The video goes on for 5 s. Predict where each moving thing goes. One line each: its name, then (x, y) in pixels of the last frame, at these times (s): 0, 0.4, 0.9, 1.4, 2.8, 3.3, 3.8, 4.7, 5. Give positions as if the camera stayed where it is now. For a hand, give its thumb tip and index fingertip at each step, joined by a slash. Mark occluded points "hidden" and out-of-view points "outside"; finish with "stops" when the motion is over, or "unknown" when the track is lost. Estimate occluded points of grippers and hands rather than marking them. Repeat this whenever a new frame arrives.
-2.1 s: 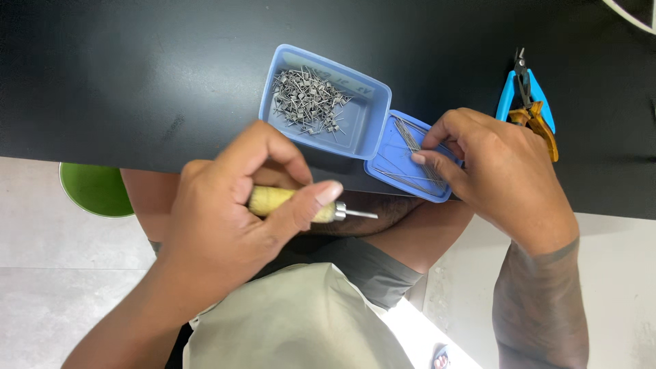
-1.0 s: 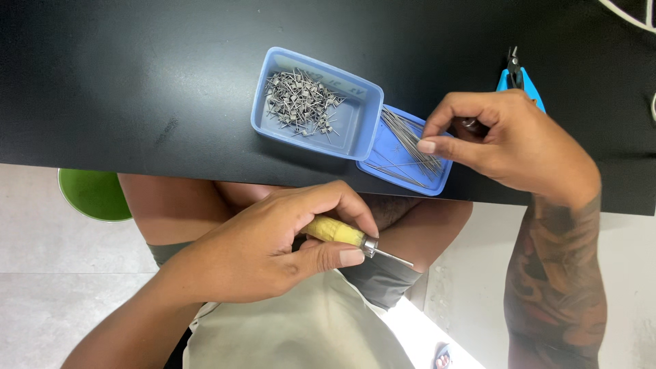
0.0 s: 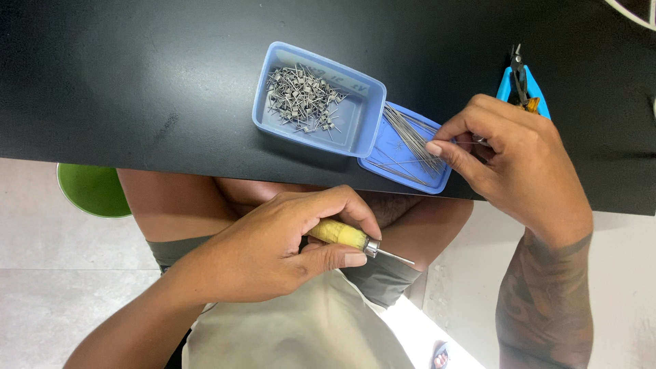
yellow-handled coiling rod: (347, 237) (346, 236) (335, 275) (344, 287) (352, 230) (352, 217) (359, 224) (334, 219) (338, 213)
dark cylindrical winding cap: (480, 145) hidden hidden hidden (411, 229) (410, 219) (417, 220) (419, 226) (418, 220)
thin metal wire: (451, 142) (431, 192) (400, 271) (403, 257) (382, 230) (382, 219) (390, 222) (389, 228) (388, 230)
left hand: (362, 258)/(370, 238) (362, 253)/(369, 239) (367, 290)/(360, 290) (363, 304)/(372, 297) (367, 232)/(374, 221) (354, 217)/(365, 205) (356, 219)/(372, 212) (353, 223)/(395, 217) (356, 222)/(393, 206)
right hand: (431, 143)/(441, 145) (449, 172)/(452, 171) (411, 266)/(415, 268) (400, 268)/(404, 272) (414, 246)/(431, 217) (414, 233)/(435, 208) (426, 240)/(425, 208) (436, 241)/(422, 226) (403, 241)/(426, 201)

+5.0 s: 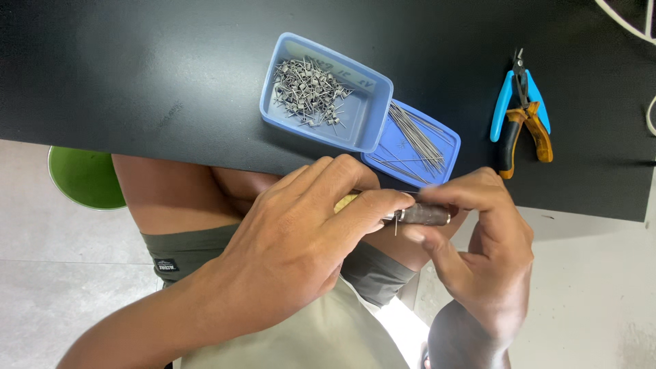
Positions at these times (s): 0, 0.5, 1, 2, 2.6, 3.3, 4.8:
yellow-handled coiling rod: (346, 204) (325, 179) (238, 97) (345, 238) (342, 253) (350, 267) (362, 214)
dark cylindrical winding cap: (424, 214) (415, 202) (444, 177) (496, 131) hidden hidden (418, 215)
thin metal wire: (396, 222) (385, 194) hidden hidden hidden hidden hidden
thin metal wire: hidden hidden hidden (434, 150) (422, 249) (413, 246) (386, 247)
left hand: (363, 214)/(403, 198) (375, 182)/(328, 154) (288, 53)/(227, 55) (365, 250)/(371, 239) (377, 261)/(379, 259) (378, 289)/(385, 286) (381, 218)/(384, 205)
right hand: (409, 234)/(433, 195) (409, 216)/(413, 187) (425, 161)/(444, 134) (442, 149)/(449, 153) (435, 247)/(433, 247) (407, 254)/(422, 258) (424, 231)/(428, 205)

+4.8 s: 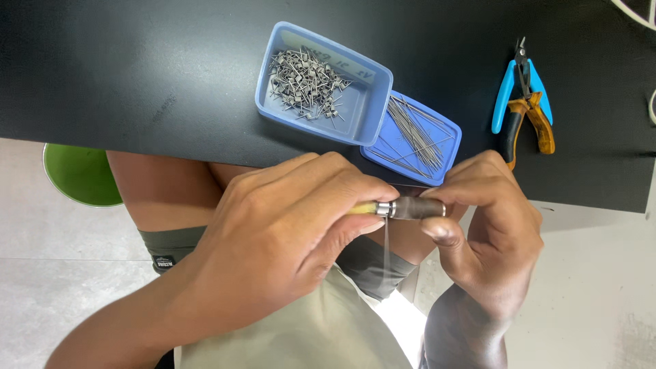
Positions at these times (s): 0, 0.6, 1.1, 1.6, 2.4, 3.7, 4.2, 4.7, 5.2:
yellow-handled coiling rod: (362, 207) (345, 196) (350, 196) (348, 193) (376, 204) (308, 190) (333, 224) (336, 233) (341, 238)
dark cylindrical winding cap: (419, 208) (418, 209) (426, 209) (423, 206) (431, 207) hidden hidden hidden (489, 127)
thin metal wire: (386, 241) (388, 240) (393, 230) (393, 221) (405, 205) hidden hidden hidden hidden
left hand: (381, 211)/(384, 197) (358, 200)/(395, 197) (354, 202)/(405, 195) (350, 202)/(407, 190) (381, 200)/(391, 201) (341, 179)/(308, 173) (366, 220)/(339, 208) (372, 235)/(348, 221) (372, 249)/(358, 236)
right hand: (426, 224)/(430, 197) (446, 218)/(429, 219) (442, 232)/(419, 199) (422, 236)/(435, 182) (424, 225)/(424, 199) (423, 142)/(432, 140) (419, 155)/(444, 137) (423, 149)/(445, 138) (436, 142)/(446, 143)

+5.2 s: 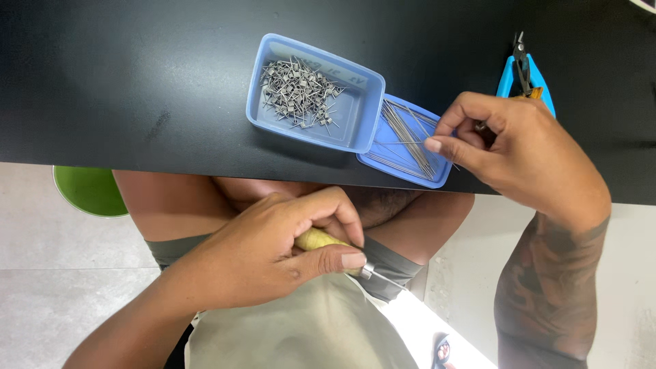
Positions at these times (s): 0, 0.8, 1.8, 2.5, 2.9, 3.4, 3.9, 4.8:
yellow-handled coiling rod: (334, 249) (347, 254) (344, 253) (343, 256) (335, 265) (334, 271) (355, 287) (337, 231)
dark cylindrical winding cap: (484, 129) hidden (472, 128) (499, 135) hidden hidden hidden (425, 232)
thin metal wire: (414, 142) (411, 137) (425, 131) (433, 144) (416, 263) (394, 259) (403, 262) (369, 188)
left hand: (364, 259)/(351, 245) (364, 283)/(368, 260) (358, 279)/(367, 258) (356, 280)/(369, 262) (365, 278)/(369, 277) (362, 292)/(364, 284) (369, 297)/(388, 300) (356, 242)/(375, 227)
right hand: (430, 145)/(441, 146) (411, 156)/(425, 131) (430, 136)/(424, 124) (438, 150)/(443, 144) (429, 254)/(424, 254) (392, 261)/(408, 265) (401, 262)/(418, 268) (417, 257)/(460, 232)

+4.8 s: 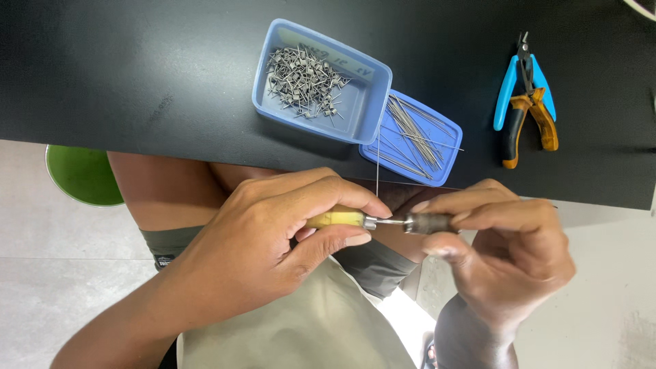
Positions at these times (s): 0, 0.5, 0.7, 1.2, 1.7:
yellow-handled coiling rod: (344, 218) (363, 217) (365, 210) (351, 202) (342, 198)
dark cylindrical winding cap: (430, 223) (419, 218) (411, 213) (416, 213) (418, 212)
thin metal wire: (377, 176) (390, 248) (411, 193) (391, 243) (393, 235)
left hand: (363, 230)/(382, 216) (381, 220)/(385, 207) (372, 204)/(376, 208) (344, 207)/(394, 200) (341, 206)/(393, 194)
right hand: (422, 248)/(465, 224) (426, 235)/(429, 209) (424, 225)/(414, 215) (417, 237)/(413, 201) (412, 233)/(438, 203)

